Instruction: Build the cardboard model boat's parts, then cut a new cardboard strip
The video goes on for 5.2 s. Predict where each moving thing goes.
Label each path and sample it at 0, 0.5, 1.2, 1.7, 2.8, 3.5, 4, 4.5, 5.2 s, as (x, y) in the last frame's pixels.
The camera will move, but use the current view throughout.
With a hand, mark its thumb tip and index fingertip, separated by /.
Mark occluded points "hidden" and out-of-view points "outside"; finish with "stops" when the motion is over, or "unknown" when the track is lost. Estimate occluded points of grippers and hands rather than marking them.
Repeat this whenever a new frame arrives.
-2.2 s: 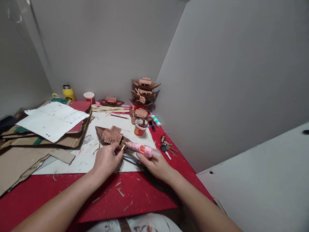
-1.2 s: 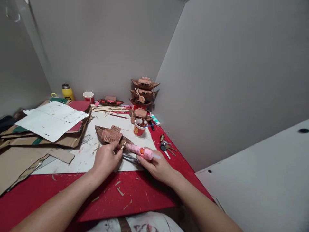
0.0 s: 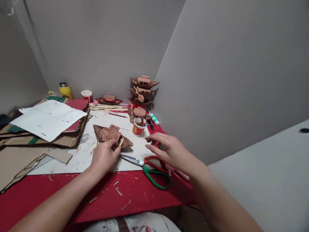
stick oar with cardboard blade: (120, 146) (118, 148) (119, 146) (119, 147) (120, 145) (116, 155) stops
left hand: (118, 147)/(119, 148) (117, 147)/(119, 149) (117, 147)/(118, 149) (117, 147)/(118, 148) (119, 146)/(118, 148) (111, 138)/(110, 144) (96, 128)/(95, 131) (99, 130)/(100, 132) (120, 136)/(123, 138)
right hand: (148, 145)/(144, 141) (121, 139)/(119, 141) (120, 139)/(121, 141) (120, 139)/(122, 142) (123, 135)/(122, 137) (130, 137)/(127, 136) (130, 141)/(127, 143) (129, 143)/(128, 143) (119, 152)/(121, 161)

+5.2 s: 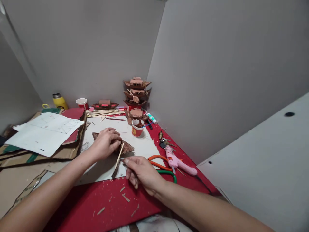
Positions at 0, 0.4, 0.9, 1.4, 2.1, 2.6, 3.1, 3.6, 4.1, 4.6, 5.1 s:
pink hot glue gun: (174, 160) (174, 160) (174, 160) (174, 160) (174, 160) (174, 160) (174, 160) (174, 160) (174, 160) (171, 157) (195, 141)
stick oar with cardboard blade: (118, 161) (119, 160) (118, 160) (118, 160) (120, 158) (117, 157) (123, 159) (134, 159) (129, 170) (129, 173) (125, 170)
left hand: (120, 142)/(124, 143) (122, 142)/(123, 146) (122, 144)/(123, 147) (121, 144)/(123, 146) (122, 144)/(123, 147) (122, 143)/(124, 146) (122, 138)/(122, 140) (137, 154)/(135, 162) (140, 156)/(135, 167) (139, 161)/(136, 169) (134, 160)/(132, 167)
right hand: (122, 159)/(125, 167) (117, 155)/(119, 164) (117, 153)/(117, 162) (117, 152)/(119, 161) (118, 149)/(122, 159) (118, 149)/(120, 159) (125, 149)/(123, 159) (133, 155)/(133, 167) (184, 161)/(182, 154) (192, 171)/(186, 168) (189, 150)/(189, 148)

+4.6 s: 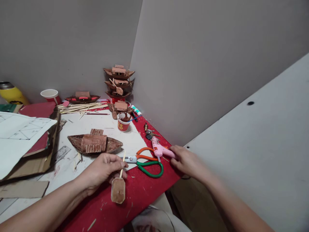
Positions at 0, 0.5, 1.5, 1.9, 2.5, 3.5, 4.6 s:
pink hot glue gun: (159, 150) (187, 134) (149, 165) (150, 168) (159, 148) (157, 144) (157, 144)
stick oar with cardboard blade: (120, 179) (115, 176) (115, 174) (116, 174) (116, 174) (123, 171) (117, 160)
left hand: (130, 162)/(127, 170) (124, 161)/(122, 169) (124, 160)/(122, 172) (124, 160)/(122, 171) (125, 160)/(121, 168) (126, 160)/(123, 162) (104, 144)/(108, 142)
right hand: (175, 158)/(170, 156) (175, 141)/(173, 139) (142, 173)/(136, 166) (141, 174)/(139, 171) (153, 153)/(147, 147) (122, 169)/(124, 169) (113, 153)/(115, 159)

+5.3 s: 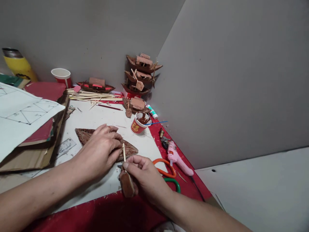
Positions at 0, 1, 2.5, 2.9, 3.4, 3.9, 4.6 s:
stick oar with cardboard blade: (126, 171) (126, 173) (126, 174) (126, 174) (130, 173) (128, 173) (133, 177)
right hand: (122, 162)/(124, 169) (121, 163)/(123, 172) (122, 165)/(127, 170) (122, 165)/(129, 170) (123, 167)/(132, 169) (124, 166)/(127, 171) (123, 169)/(134, 176)

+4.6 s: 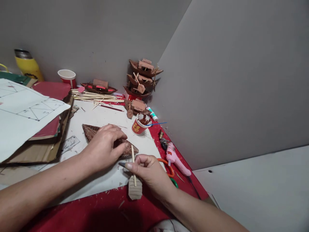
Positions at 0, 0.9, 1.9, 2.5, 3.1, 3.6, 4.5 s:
stick oar with cardboard blade: (134, 173) (134, 171) (126, 170) (124, 169) (123, 168) (121, 168) (120, 166)
left hand: (128, 144)/(129, 145) (124, 143)/(128, 144) (122, 147)/(122, 151) (121, 147)/(122, 152) (120, 147)/(122, 151) (121, 147)/(122, 150) (122, 139)/(123, 142)
right hand: (125, 164)/(135, 172) (131, 159)/(132, 167) (123, 156)/(126, 169) (120, 157)/(123, 165) (120, 157)/(123, 164) (118, 154)/(124, 163) (142, 150)/(140, 158)

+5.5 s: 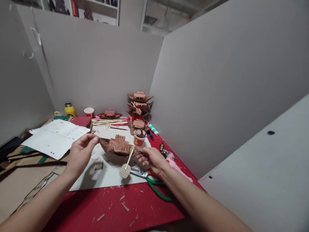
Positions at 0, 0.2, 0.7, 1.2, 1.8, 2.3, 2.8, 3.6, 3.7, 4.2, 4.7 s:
stick oar with cardboard blade: (127, 164) (126, 157) (120, 161) (119, 155) (123, 168) (121, 165) (121, 164) (120, 159) (120, 157) (116, 163) (116, 172)
left hand: (100, 138)/(99, 139) (91, 140)/(87, 135) (100, 145)/(106, 137) (106, 141)/(111, 135) (114, 146)/(117, 138) (112, 146)/(116, 139) (113, 146)/(117, 138) (109, 144)/(113, 138) (107, 144)/(112, 139) (106, 145)/(111, 139) (107, 146)/(112, 135)

